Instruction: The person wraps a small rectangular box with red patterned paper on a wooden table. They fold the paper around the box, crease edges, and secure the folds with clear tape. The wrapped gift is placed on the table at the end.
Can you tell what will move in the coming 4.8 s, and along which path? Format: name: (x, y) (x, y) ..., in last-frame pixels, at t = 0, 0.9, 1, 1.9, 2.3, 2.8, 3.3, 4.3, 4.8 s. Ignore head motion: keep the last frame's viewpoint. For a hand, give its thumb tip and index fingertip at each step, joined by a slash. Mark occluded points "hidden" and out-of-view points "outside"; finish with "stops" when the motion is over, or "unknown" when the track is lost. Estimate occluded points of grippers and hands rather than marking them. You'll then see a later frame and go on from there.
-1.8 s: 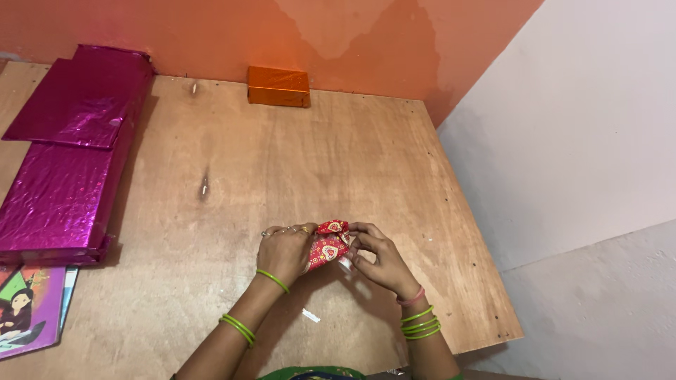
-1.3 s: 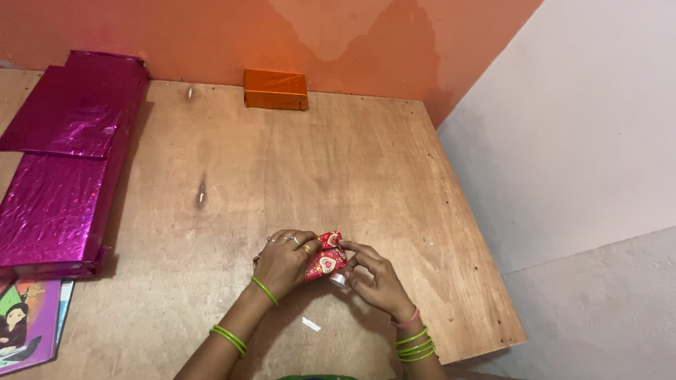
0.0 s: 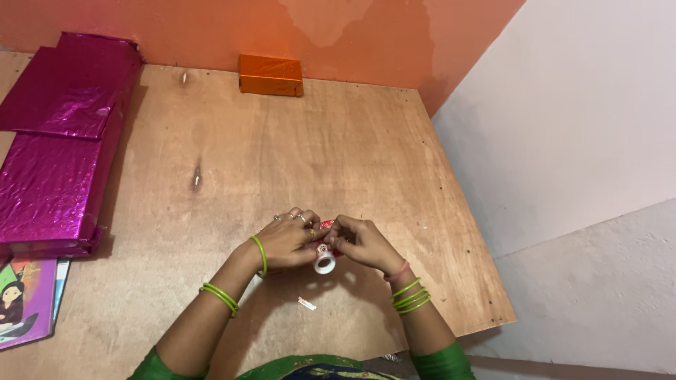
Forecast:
small roll of clear tape: (324, 263) (324, 250) (322, 249) (325, 249) (324, 250) (319, 254) (314, 255) (306, 257) (308, 260)
left hand: (313, 253)/(327, 232) (324, 256)/(331, 228) (321, 253)/(330, 229) (323, 256)/(320, 232) (325, 258)/(315, 236) (319, 273)/(324, 244) (316, 286)/(321, 247) (305, 264)/(304, 249) (307, 270)/(308, 251)
right hand: (333, 241)/(332, 239) (334, 231)/(339, 226) (336, 230)/(339, 226) (333, 230)/(339, 224) (336, 230)/(339, 223) (337, 230)/(337, 223) (339, 263)/(329, 242) (311, 311)/(311, 302) (310, 311)/(312, 302)

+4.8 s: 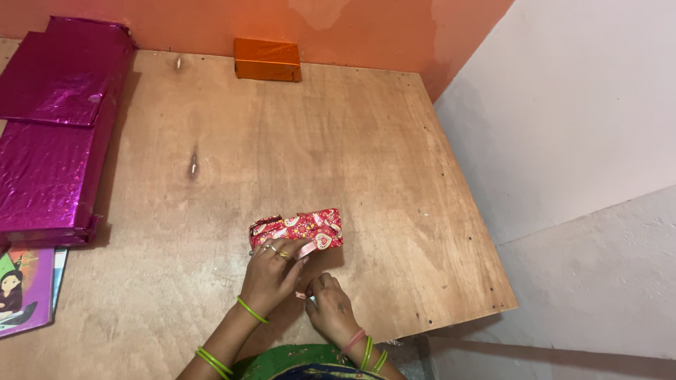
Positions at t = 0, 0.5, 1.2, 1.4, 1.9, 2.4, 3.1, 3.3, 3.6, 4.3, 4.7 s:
red patterned gift box: (296, 232) (296, 232) (296, 232) (296, 232) (296, 232) (296, 232) (297, 238) (285, 218) (280, 218) (294, 223) (295, 230)
small roll of clear tape: (304, 250) (301, 250) (298, 253) (297, 257) (298, 271) (293, 294) (332, 262) (329, 284) (340, 280) (326, 310) (322, 265)
small thin razor blade: (305, 298) (310, 292) (318, 283) (320, 281) (298, 304) stops
left hand: (304, 260)/(305, 241) (305, 256)/(303, 241) (301, 254)/(300, 244) (294, 260)/(297, 246) (292, 276)/(298, 267) (292, 302)/(294, 287) (242, 229)/(252, 239) (235, 237)/(234, 214) (244, 249)/(235, 210) (291, 271)/(255, 238) (289, 281)/(253, 230)
right hand: (308, 300)/(310, 292) (337, 265)/(337, 257) (325, 270)/(321, 265) (315, 285)/(312, 278) (320, 275)/(314, 265) (319, 288)/(322, 285) (337, 266)/(338, 259) (347, 279)/(349, 275) (347, 285)/(348, 282) (345, 305)/(346, 295) (331, 253)/(333, 250)

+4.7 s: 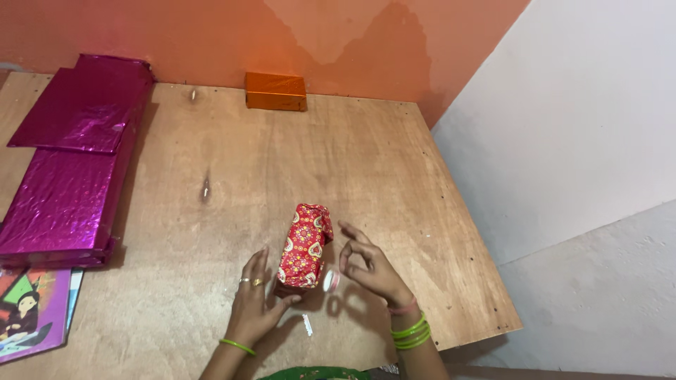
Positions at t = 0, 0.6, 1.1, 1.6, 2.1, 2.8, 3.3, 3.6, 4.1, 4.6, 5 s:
red patterned gift box: (304, 248) (313, 256) (321, 253) (315, 264) (313, 262) (315, 265) (314, 258) (311, 257) stops
small roll of clear tape: (332, 281) (336, 255) (335, 261) (333, 264) (325, 265) (304, 257) (302, 243) (297, 241) (293, 251) (280, 237) (281, 238)
left hand: (298, 298)/(265, 248) (296, 294)/(294, 263) (305, 221)/(307, 200) (305, 221)/(314, 221) (308, 221)/(306, 221) (307, 220)/(313, 216) (302, 227)/(303, 215) (297, 250)/(290, 240) (296, 255)/(287, 254) (286, 235)/(277, 229) (286, 246)/(286, 229)
right hand: (340, 269)/(342, 267) (335, 255)/(336, 252) (347, 245)/(347, 241) (329, 269)/(330, 265) (320, 273)/(321, 270) (318, 241)/(313, 236) (317, 232)/(319, 232) (318, 229)/(318, 227) (311, 224)/(315, 223) (306, 214)/(309, 214) (304, 216)/(307, 212)

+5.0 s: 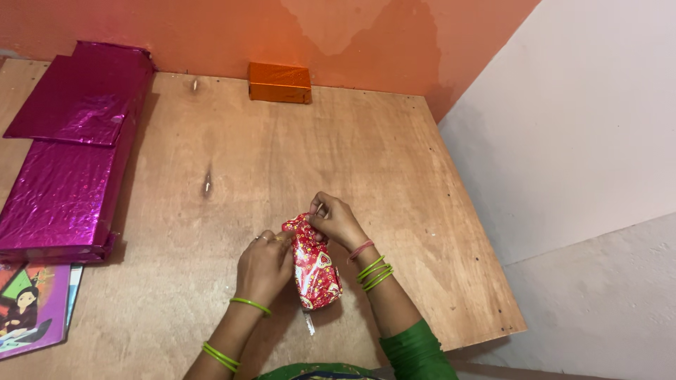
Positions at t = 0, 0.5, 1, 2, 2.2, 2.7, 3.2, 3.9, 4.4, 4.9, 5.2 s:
red patterned gift box: (312, 263) (311, 264) (311, 264) (304, 264) (306, 266) (307, 266) (307, 261) (298, 266) (304, 262) (308, 263) (310, 262)
small roll of clear tape: (285, 241) (297, 257) (291, 260) (280, 264) (281, 265) (286, 261) (307, 278) (302, 282) (303, 281) (311, 279) (312, 278)
left hand: (290, 248)/(291, 231) (300, 250)/(304, 239) (294, 259)/(294, 246) (285, 261)/(286, 245) (284, 257)/(291, 246) (279, 254)/(293, 243) (305, 275)/(309, 252) (302, 273)/(301, 249) (307, 275)/(303, 249) (315, 276)/(310, 251) (318, 276)/(310, 250)
right hand: (309, 217)/(313, 213) (309, 218)/(303, 217) (313, 227)/(302, 221) (303, 240)/(296, 217) (305, 246)/(298, 218) (307, 244)/(314, 224) (309, 244)/(314, 234) (309, 243)/(304, 237) (314, 232)/(310, 225) (310, 224)/(306, 220) (314, 222)/(313, 219)

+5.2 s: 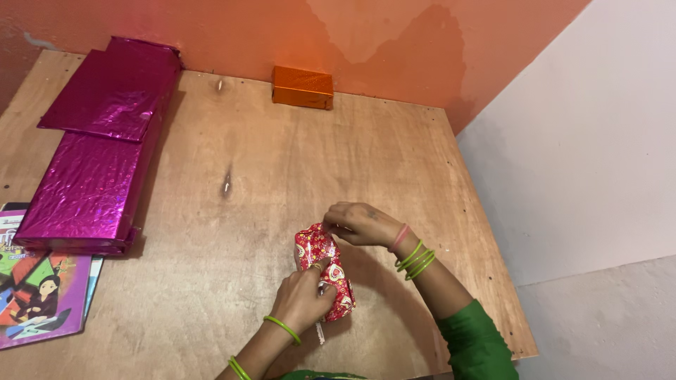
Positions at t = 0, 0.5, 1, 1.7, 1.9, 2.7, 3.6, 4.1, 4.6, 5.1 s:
red patterned gift box: (324, 272) (323, 271) (320, 273) (319, 271) (318, 270) (319, 270) (315, 243) stops
small roll of clear tape: (325, 289) (327, 291) (321, 292) (318, 291) (315, 290) (304, 287) (301, 249) stops
small thin razor blade: (320, 334) (320, 334) (320, 334) (320, 334) (320, 334) (319, 336) (313, 336) (332, 308) (375, 265) (371, 261)
left hand: (332, 287)/(325, 260) (333, 288)/(325, 256) (323, 289)/(324, 261) (324, 289)/(324, 261) (323, 289)/(322, 260) (307, 290)/(304, 262) (307, 252)/(300, 227) stops
right hand: (331, 232)/(330, 229) (321, 231)/(315, 226) (329, 232)/(324, 227) (322, 235)/(319, 223) (319, 239)/(321, 226) (324, 339)/(330, 322) (317, 345)/(321, 342) (341, 316)/(342, 317) (383, 271)/(383, 267) (379, 268)/(379, 268)

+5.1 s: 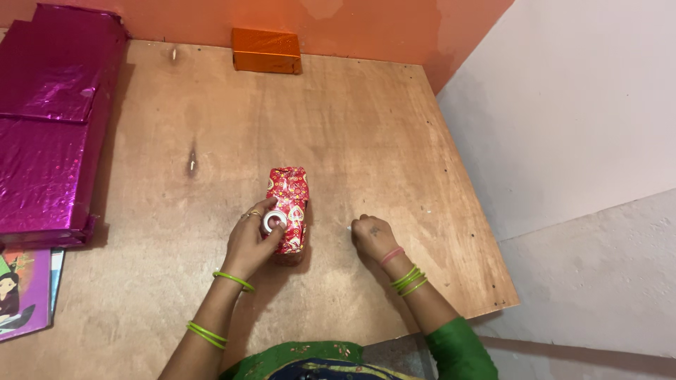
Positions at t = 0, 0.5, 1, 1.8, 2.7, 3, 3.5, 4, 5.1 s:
small roll of clear tape: (275, 222) (274, 223) (273, 224) (272, 224) (264, 222) (263, 222) (272, 221) (273, 220) (269, 250)
small thin razor blade: (351, 228) hidden hidden hidden (278, 220) (275, 219) (285, 204) (282, 210) (331, 255)
left hand: (280, 224)/(272, 199) (280, 225)/(271, 199) (280, 226)/(271, 200) (275, 225)/(268, 200) (275, 222)/(275, 222) (274, 219)/(276, 220) (273, 223)/(272, 205) (272, 219)/(272, 205) (255, 252)/(263, 233)
right hand: (359, 235)/(359, 234) (353, 230)/(354, 230) (342, 228)/(343, 229) (347, 226)/(350, 224) (282, 209)/(275, 211) (281, 226)/(278, 216) (288, 205)/(286, 198) (288, 210)/(285, 204) (304, 270)/(304, 243)

